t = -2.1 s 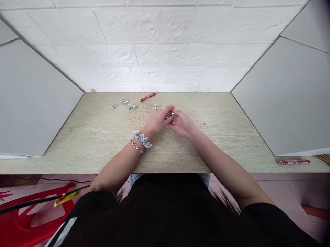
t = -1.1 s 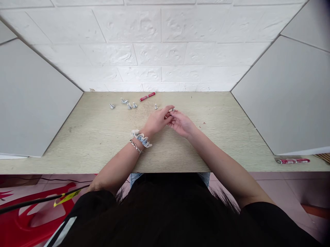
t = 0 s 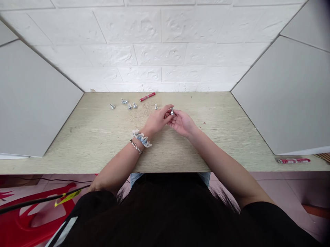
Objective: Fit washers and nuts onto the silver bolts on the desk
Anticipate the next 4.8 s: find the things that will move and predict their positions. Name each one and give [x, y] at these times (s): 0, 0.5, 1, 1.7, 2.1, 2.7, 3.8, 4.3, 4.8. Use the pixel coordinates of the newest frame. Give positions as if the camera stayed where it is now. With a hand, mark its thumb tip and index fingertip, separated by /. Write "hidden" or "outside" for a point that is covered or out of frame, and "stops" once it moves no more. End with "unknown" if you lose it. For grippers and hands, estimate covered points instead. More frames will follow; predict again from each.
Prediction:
silver bolt with washer and nut: [172, 112] [172, 112] [172, 113] [172, 112] [171, 113] [174, 110] [115, 100] [116, 103] [118, 106]
left hand: [171, 116]/[173, 106] [171, 116]/[173, 106] [171, 116]/[173, 108] [171, 115]/[173, 107] [169, 115]/[173, 110] [170, 114]/[174, 109] [117, 100]/[118, 97] [117, 105]/[117, 102] [162, 113]/[163, 111]
right hand: [173, 111]/[168, 111] [173, 111]/[169, 112] [170, 111]/[169, 112] [172, 111]/[168, 111] [169, 110]/[168, 112] [170, 109]/[168, 110] [174, 110]/[174, 105] [174, 111]/[173, 106] [168, 114]/[164, 114]

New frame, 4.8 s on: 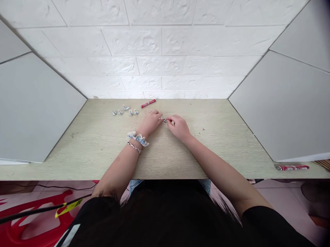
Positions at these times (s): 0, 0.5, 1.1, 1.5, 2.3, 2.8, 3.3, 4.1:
silver bolt: [162, 119] [149, 104] [149, 102] [163, 110] [168, 114] [165, 109] [164, 110] [168, 116]
silver washer: [165, 121] [160, 119] [166, 114] [170, 110] [170, 113] [164, 111] [163, 111] [167, 116]
silver hex nut: hidden hidden hidden [167, 120] hidden hidden [167, 118] [171, 115]
left hand: [162, 119]/[163, 117] [150, 105]/[152, 107] [148, 103]/[151, 106] [163, 112]/[163, 115] [171, 115]/[170, 117] [163, 111]/[165, 111] [162, 111]/[164, 112] [168, 115]/[169, 117]
right hand: [168, 120]/[164, 120] [162, 120]/[162, 121] [161, 116]/[158, 119] [170, 110]/[169, 109] [171, 115]/[169, 112] [168, 119]/[166, 116] [168, 118]/[167, 119] [170, 114]/[169, 111]

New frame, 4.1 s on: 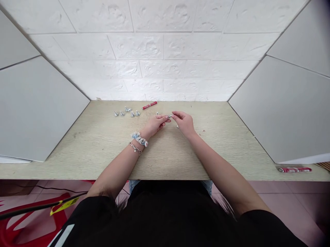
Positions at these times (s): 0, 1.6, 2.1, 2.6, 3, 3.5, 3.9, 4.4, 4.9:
left hand: [169, 116]/[170, 118] [166, 112]/[167, 119] [163, 113]/[165, 119] [165, 115]/[167, 120] [164, 114]/[167, 119] [163, 114]/[166, 119] [164, 114]/[165, 120] stops
right hand: [172, 116]/[171, 113] [169, 118]/[166, 116] [167, 120]/[166, 118] [169, 116]/[167, 121] [171, 114]/[167, 123] [168, 120]/[165, 116] [169, 120]/[164, 116] [168, 120]/[165, 117] [168, 122]/[167, 121]

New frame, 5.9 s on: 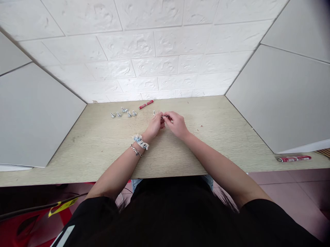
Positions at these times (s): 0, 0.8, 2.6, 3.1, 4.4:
right hand: [164, 117]/[161, 117] [165, 117]/[162, 113] [163, 120]/[163, 123] [164, 118]/[161, 116] [164, 118]/[163, 119]

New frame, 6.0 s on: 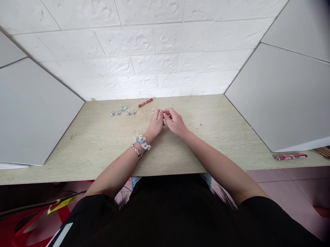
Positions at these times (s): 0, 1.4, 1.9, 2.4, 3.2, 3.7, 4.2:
silver hex nut: hidden [163, 114] [164, 115] hidden hidden hidden [169, 110]
left hand: [162, 110]/[163, 115] [160, 109]/[160, 115] [161, 110]/[161, 116] [160, 110]/[161, 116] [161, 110]/[161, 117] [166, 111]/[165, 112] [167, 111]/[168, 107]
right hand: [164, 116]/[163, 115] [165, 116]/[163, 115] [163, 117]/[162, 117] [163, 117]/[162, 117] [164, 115]/[165, 119] [166, 113]/[165, 112] [168, 111]/[168, 109]

